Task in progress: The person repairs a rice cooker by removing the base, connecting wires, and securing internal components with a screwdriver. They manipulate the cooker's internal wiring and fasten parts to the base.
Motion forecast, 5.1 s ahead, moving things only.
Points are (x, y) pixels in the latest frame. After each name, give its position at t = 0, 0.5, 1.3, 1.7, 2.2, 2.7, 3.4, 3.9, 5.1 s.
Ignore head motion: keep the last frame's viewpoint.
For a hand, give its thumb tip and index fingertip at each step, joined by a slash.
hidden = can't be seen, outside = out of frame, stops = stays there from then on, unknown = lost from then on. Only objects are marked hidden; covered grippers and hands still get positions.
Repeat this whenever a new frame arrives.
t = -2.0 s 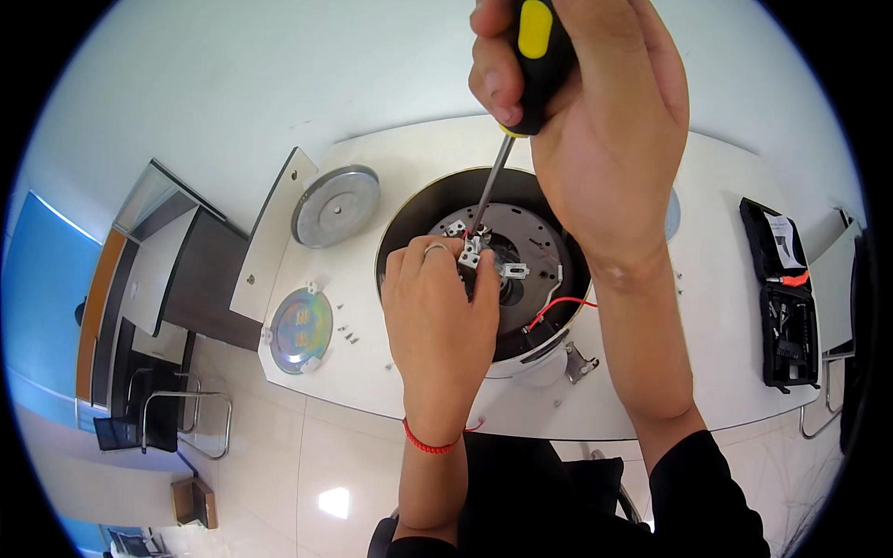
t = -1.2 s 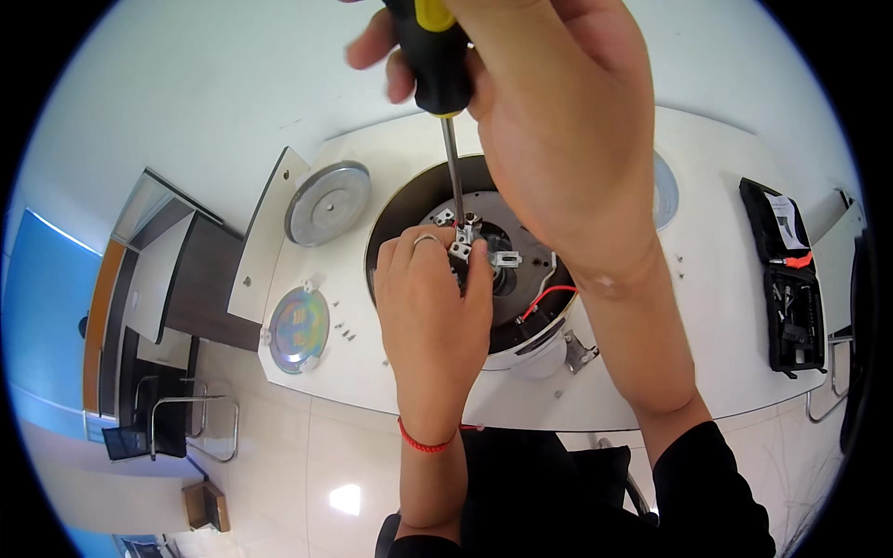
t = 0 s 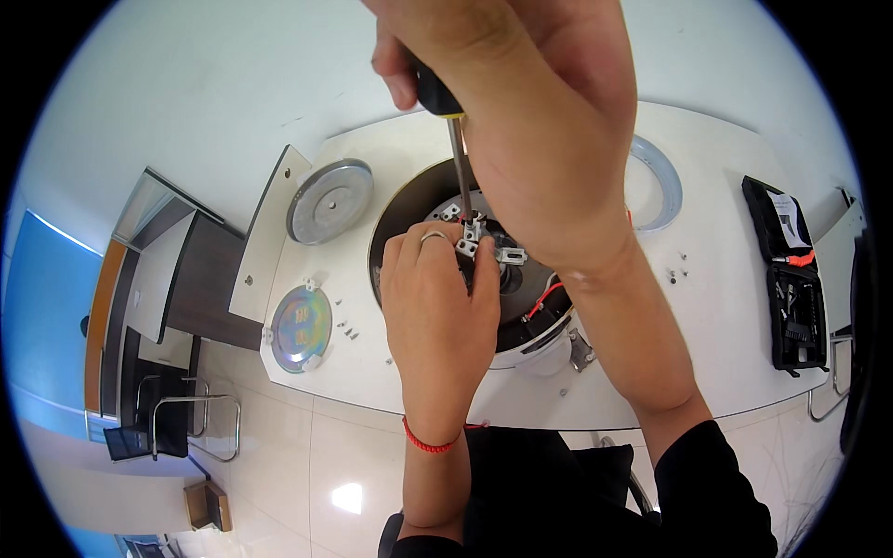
black and yellow screwdriver: (442, 98) (432, 82) (415, 84) (404, 99) (417, 87) (420, 98) (414, 75) (397, 86) (378, 80)
right hand: outside outside outside outside/(335, 13) (371, 0)/(358, 13) outside/(377, 8) (368, 27)/(348, 41) outside/(344, 20) (340, 38)/(329, 50)

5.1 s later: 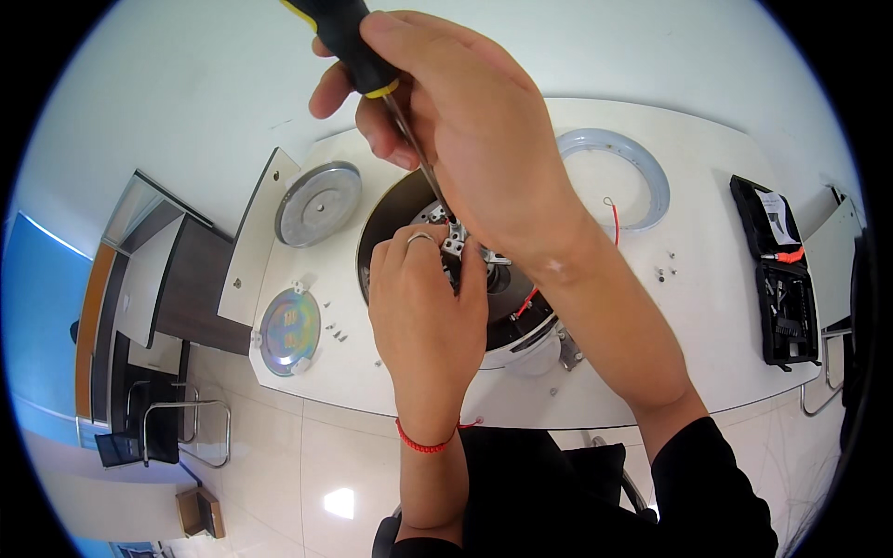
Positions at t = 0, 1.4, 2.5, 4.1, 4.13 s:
black and yellow screwdriver: (373, 74) (414, 46) (609, 0) (470, 196) (467, 199)
left hand: (470, 249)/(444, 246) (474, 247)/(450, 248) (474, 247)/(464, 237) (443, 272)/(426, 249) (446, 270)/(426, 248)
right hand: (337, 30)/(324, 43) outside/(377, 5) outside (474, 222)/(496, 201) (473, 226)/(495, 205)

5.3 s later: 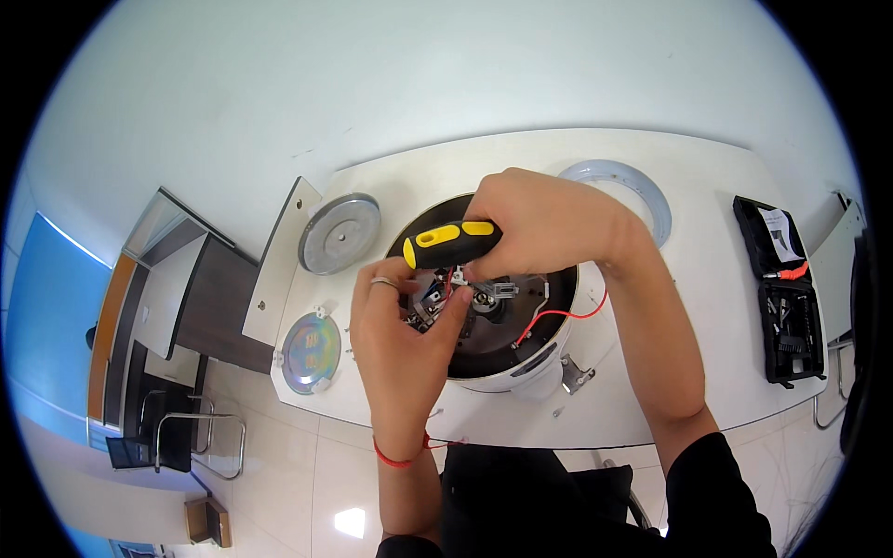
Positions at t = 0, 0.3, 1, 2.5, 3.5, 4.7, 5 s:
black and yellow screwdriver: (474, 239) (475, 242) (480, 242) (480, 256) (463, 251) (474, 174) (461, 200)
left hand: (460, 291)/(433, 270) (463, 296)/(431, 271) (462, 290)/(434, 279) (468, 298)/(436, 307) (458, 288)/(433, 279) (442, 293)/(434, 273) (442, 294)/(436, 268)
right hand: (480, 273)/(502, 252) (485, 274)/(507, 255) (488, 270)/(510, 253) (486, 278)/(502, 259) (482, 274)/(493, 256) (499, 200)/(508, 185) (491, 220)/(498, 206)

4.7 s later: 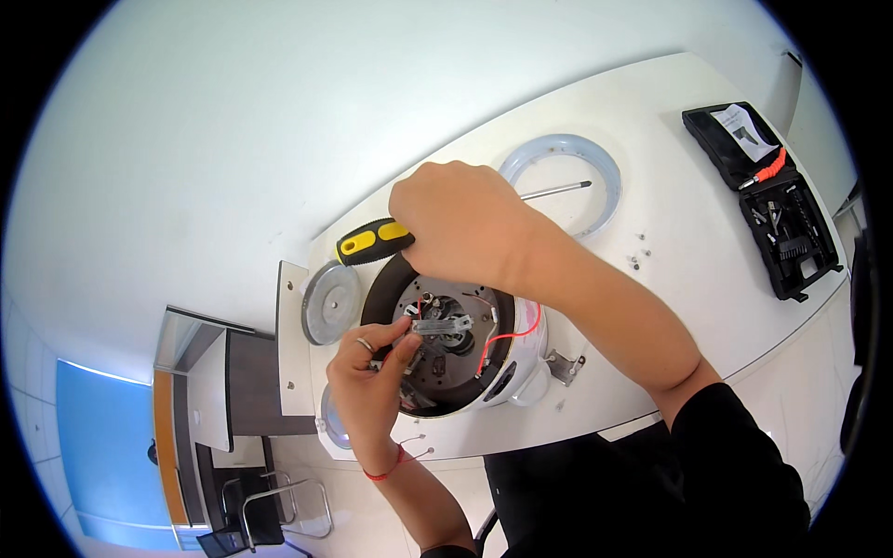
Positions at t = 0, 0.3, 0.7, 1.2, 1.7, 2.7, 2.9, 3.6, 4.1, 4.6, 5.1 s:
black and yellow screwdriver: (393, 236) (393, 262) (392, 304) (404, 306) (413, 276) (422, 290) (421, 287) (422, 283) (422, 283) (424, 284) (424, 254)
left hand: (415, 340)/(402, 325) (415, 340)/(403, 320) (420, 344)/(402, 324) (424, 350)/(404, 336) (424, 347)/(406, 336) (431, 343)/(412, 339) (434, 344)/(414, 337) (434, 340)/(406, 332) (434, 339)/(412, 335) (439, 337)/(422, 324) (437, 334)/(418, 323)
right hand: (423, 249)/(428, 229) (424, 269)/(428, 251) (426, 313)/(425, 297) (427, 317)/(427, 301) (429, 298)/(437, 275) (434, 319)/(446, 294) (433, 319)/(445, 294) (436, 316)/(449, 290) (434, 319)/(448, 293) (438, 316)/(455, 284) (431, 288)/(439, 260)

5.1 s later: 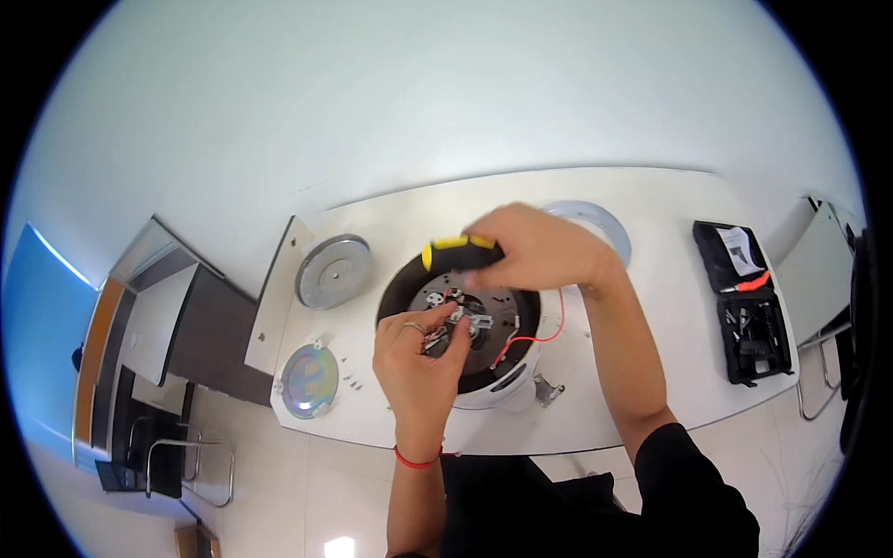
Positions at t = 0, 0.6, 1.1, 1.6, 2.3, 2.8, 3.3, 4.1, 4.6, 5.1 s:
black and yellow screwdriver: (481, 251) (669, 261) (686, 277) (690, 270) (684, 270) (693, 274) (676, 219) (534, 195) (533, 201) (543, 244)
small dark screw: (633, 305) (633, 305) (633, 305) (633, 305) (633, 305) (631, 307) (543, 279) (459, 305) (458, 304) (452, 306)
right hand: (479, 280)/(488, 262) (662, 222)/(660, 243) (681, 247)/(678, 266) (684, 241)/(687, 266) (679, 242)/(683, 267) (697, 240)/(692, 258) (703, 169)/(692, 196) (525, 138)/(536, 169) (527, 142)/(537, 172) (556, 190)/(553, 213)

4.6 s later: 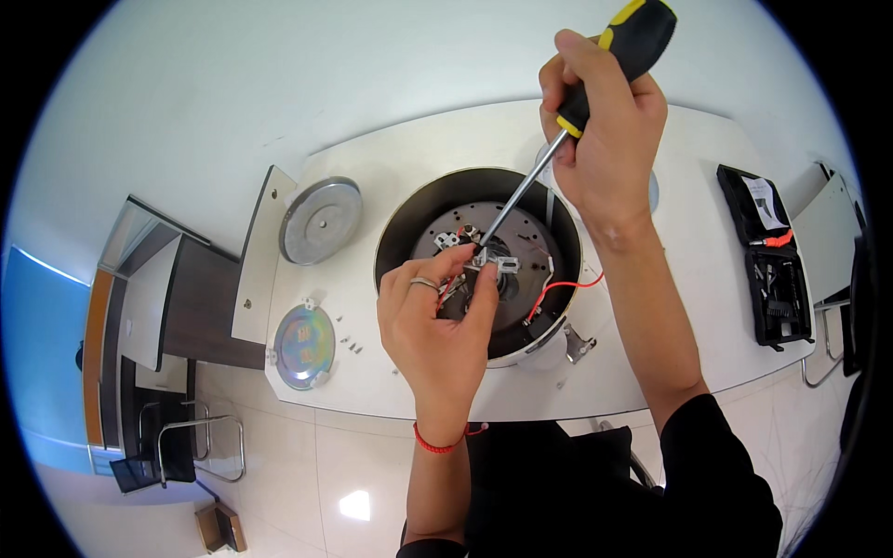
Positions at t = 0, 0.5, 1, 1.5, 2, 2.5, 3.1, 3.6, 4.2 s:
black and yellow screwdriver: (575, 114) (605, 165) (621, 255) (612, 206) (611, 145) (599, 141) (617, 152) (637, 121) (592, 133)
left hand: (487, 274)/(469, 252) (486, 273)/(468, 253) (483, 267)/(470, 253) (479, 268)/(470, 255) (476, 266)/(460, 257) (468, 266)/(458, 255) (463, 270)/(453, 256) (482, 277)/(461, 239) (477, 278)/(467, 255)
right hand: (567, 41)/(578, 79) (626, 93)/(614, 125) (663, 262)/(623, 223) (625, 135)/(616, 151) (624, 67)/(615, 107) (611, 64)/(603, 108) (635, 79)/(621, 117) (657, 53)/(639, 87) (588, 52)/(591, 95)

